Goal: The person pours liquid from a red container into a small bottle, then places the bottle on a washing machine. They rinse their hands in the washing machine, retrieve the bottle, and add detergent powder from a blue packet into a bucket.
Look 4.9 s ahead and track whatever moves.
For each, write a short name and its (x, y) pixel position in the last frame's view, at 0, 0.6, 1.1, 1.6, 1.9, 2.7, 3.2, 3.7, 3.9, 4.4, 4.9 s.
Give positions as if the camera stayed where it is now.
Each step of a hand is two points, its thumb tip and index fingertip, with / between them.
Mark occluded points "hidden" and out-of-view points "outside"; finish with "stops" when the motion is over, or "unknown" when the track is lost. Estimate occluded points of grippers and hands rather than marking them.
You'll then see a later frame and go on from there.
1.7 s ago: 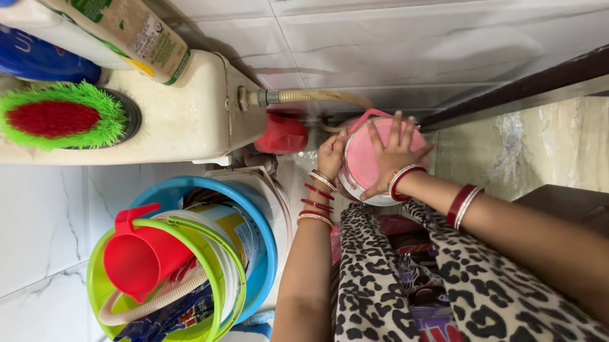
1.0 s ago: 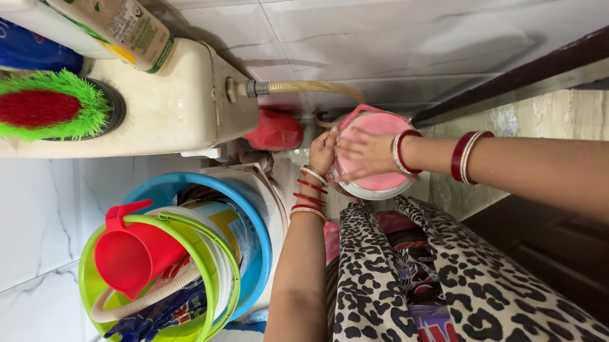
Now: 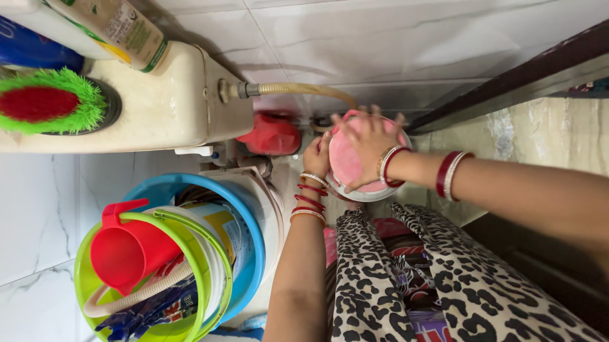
round pink lid: (365, 152) (367, 150) (370, 154) (361, 124) (332, 128) (298, 191) (310, 178) (316, 177) (321, 182) (273, 211) (190, 329)
small white plastic scoop: hidden hidden hidden hidden hidden hidden hidden (385, 155) (336, 189) (289, 208) (187, 322)
left hand: (328, 132)/(330, 142) (329, 132)/(331, 140) (333, 133)/(333, 143) (345, 146)/(322, 118) (293, 135)/(295, 112) (257, 200)/(260, 187) (272, 181)/(273, 169) (279, 185)/(276, 170) (280, 192)/(278, 173) (217, 236)/(219, 214) outside
right hand: (354, 194)/(332, 119) (385, 172)/(328, 164) (392, 192)/(338, 141) (368, 170)/(357, 78) (378, 103)/(333, 126) (370, 156)/(362, 153) (388, 173)/(386, 171) (384, 160)/(386, 155) (359, 179)/(355, 172) (284, 223)/(277, 202) (197, 307)/(195, 299)

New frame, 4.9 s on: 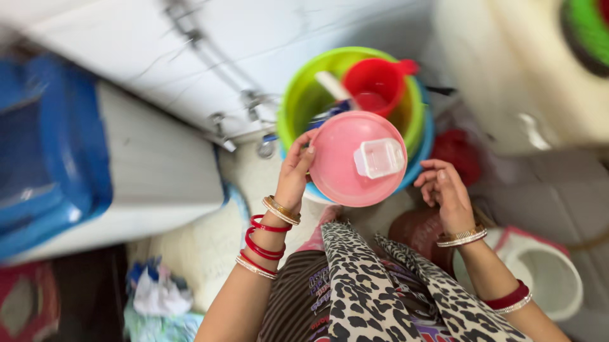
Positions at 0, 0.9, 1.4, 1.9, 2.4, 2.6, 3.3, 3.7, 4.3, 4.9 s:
round pink lid: (358, 159) (34, 240) (32, 215) (32, 215) (32, 215) (32, 215) (32, 215) hidden hidden hidden
small white plastic scoop: (380, 158) (29, 221) (1, 224) (1, 224) hidden hidden hidden hidden hidden hidden
blue detergent packet: (328, 115) (328, 115) (328, 115) (328, 115) (341, 142) (333, 140) (343, 141) (340, 124) (338, 132) (345, 145)
left hand: (312, 149)/(316, 136) outside (24, 269)/(4, 279) (289, 161)/(286, 140) (326, 136)/(337, 123) (310, 131)/(313, 122) (322, 111)/(323, 108) (329, 139)/(333, 126) (329, 145)/(320, 110) (339, 125)/(332, 141)
right hand: (438, 172)/(423, 163) (102, 288)/(64, 282) (150, 229)/(119, 209) (345, 157)/(348, 142) (352, 149)/(366, 131) (352, 144)/(358, 128) (380, 164)/(381, 153) (351, 127)/(367, 113) (359, 150)/(369, 131) (377, 158)/(368, 141)

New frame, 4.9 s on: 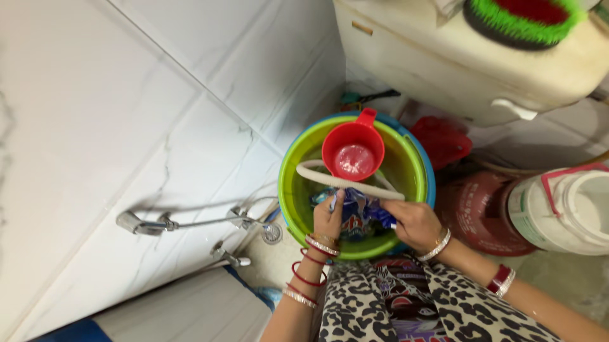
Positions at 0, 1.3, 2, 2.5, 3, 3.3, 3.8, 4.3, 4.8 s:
blue detergent packet: (358, 212) outside outside outside outside outside outside outside outside
left hand: (340, 195)/(340, 210) outside outside outside outside outside outside outside outside/(608, 271)
right hand: (399, 217)/(382, 204) outside outside outside outside outside outside outside outside

